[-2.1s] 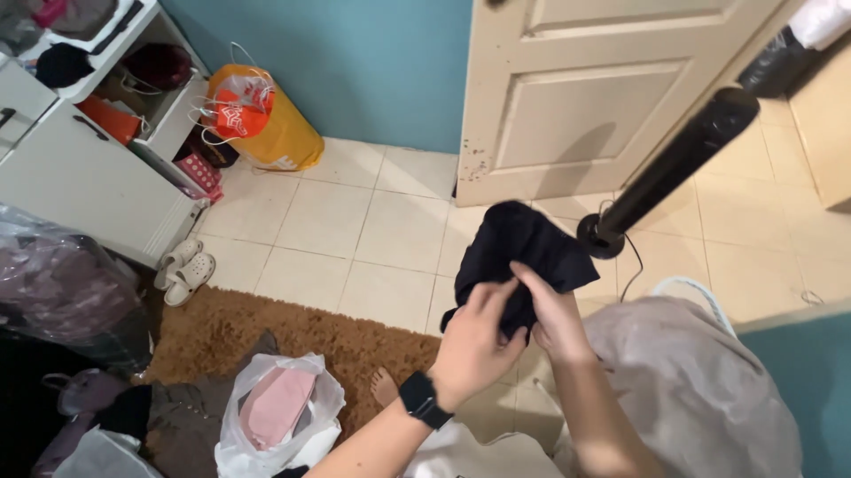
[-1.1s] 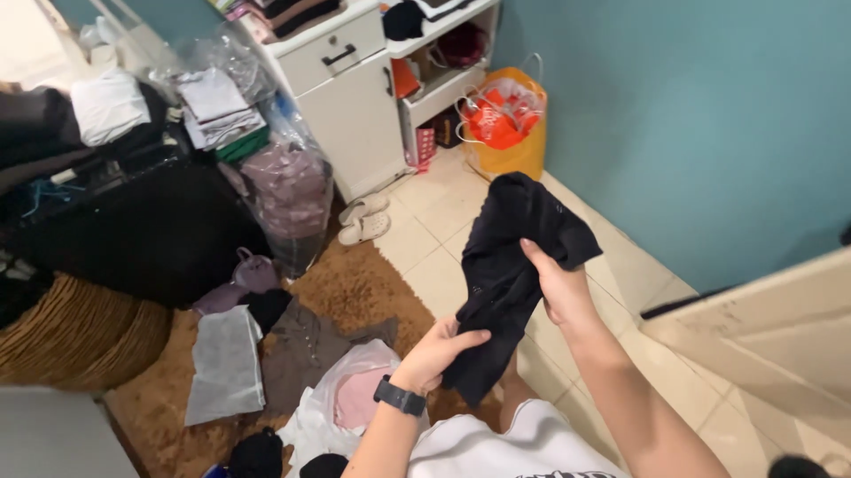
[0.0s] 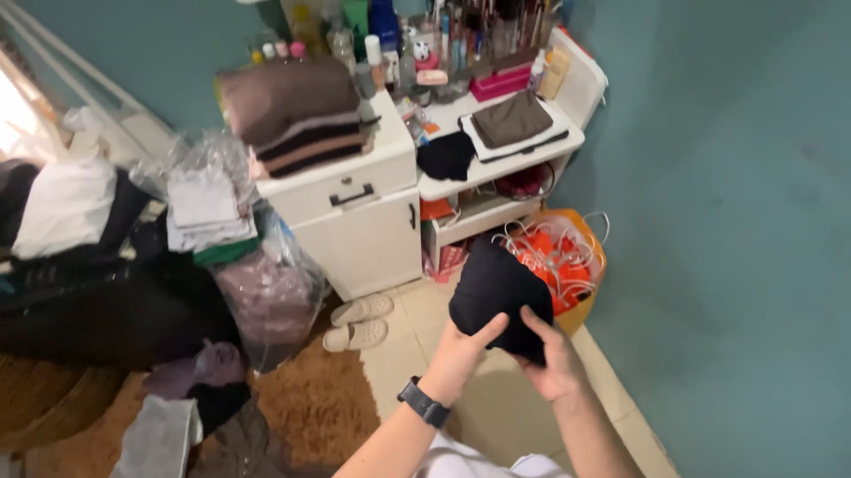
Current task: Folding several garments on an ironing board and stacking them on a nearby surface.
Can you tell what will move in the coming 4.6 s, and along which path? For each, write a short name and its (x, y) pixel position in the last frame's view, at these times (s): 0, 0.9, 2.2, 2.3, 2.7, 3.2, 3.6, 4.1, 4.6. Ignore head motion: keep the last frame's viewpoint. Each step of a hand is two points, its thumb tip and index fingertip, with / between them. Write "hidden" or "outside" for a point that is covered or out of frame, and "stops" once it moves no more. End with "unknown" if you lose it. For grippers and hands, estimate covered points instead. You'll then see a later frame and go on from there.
black garment: (500, 295) (447, 154) hidden hidden hidden hidden hidden hidden hidden
left hand: (496, 314)/(486, 284) (355, 217)/(349, 219) (360, 475)/(345, 477) outside outside outside outside outside unknown
right hand: (528, 309)/(515, 296) (464, 148)/(471, 128) (307, 293)/(291, 288) (303, 407)/(285, 411) outside outside unknown

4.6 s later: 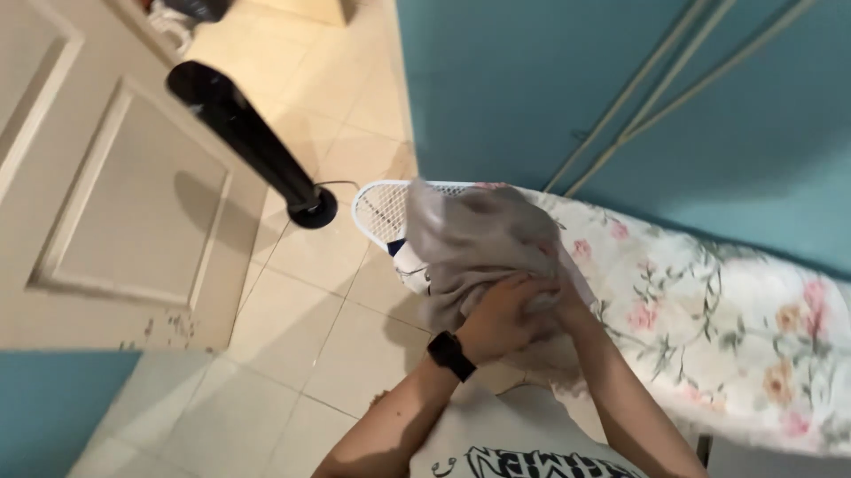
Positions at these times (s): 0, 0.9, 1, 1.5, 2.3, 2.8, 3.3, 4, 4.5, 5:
mauve satin dress: (485, 252) (643, 254) (630, 246) (605, 265) (622, 289) (611, 281) (612, 288) outside outside outside
left hand: (540, 323)/(552, 287) (485, 202)/(507, 191) (474, 190)/(492, 179) (643, 336)/(636, 295) (437, 321)/(422, 325) (460, 303)/(456, 316) (363, 400)/(372, 375) unknown
right hand: (532, 288)/(551, 229) (795, 219)/(791, 200) (801, 214)/(795, 198) (698, 304)/(704, 267) (826, 256)/(849, 238) (624, 261)/(622, 256) (644, 129)/(615, 140) (199, 467)/(131, 451) outside unknown

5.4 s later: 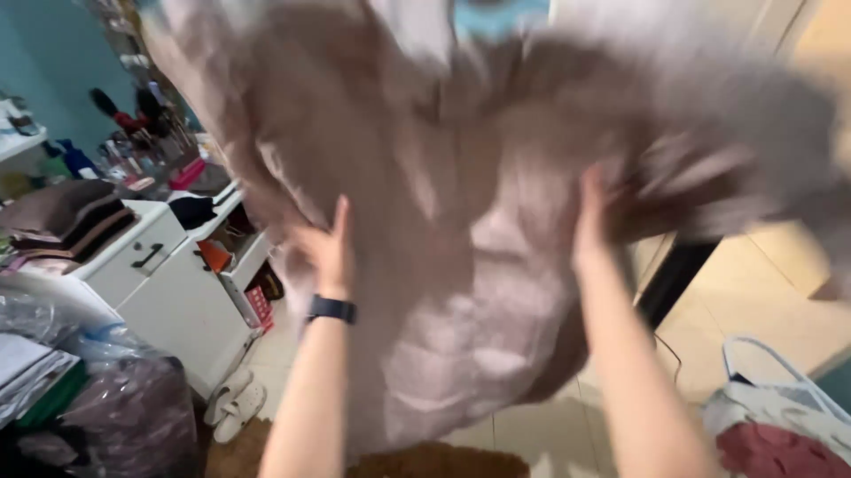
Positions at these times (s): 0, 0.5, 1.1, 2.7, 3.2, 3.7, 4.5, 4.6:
mauve satin dress: (459, 219) (460, 333) (487, 461) (621, 415) outside outside outside outside
left hand: (323, 203)/(281, 212) (372, 263)/(377, 264) (374, 382)/(374, 382) outside outside outside outside outside
right hand: (587, 176)/(575, 175) (634, 248)/(617, 241) (609, 406)/(607, 396) (811, 327)/(798, 325) outside outside outside outside

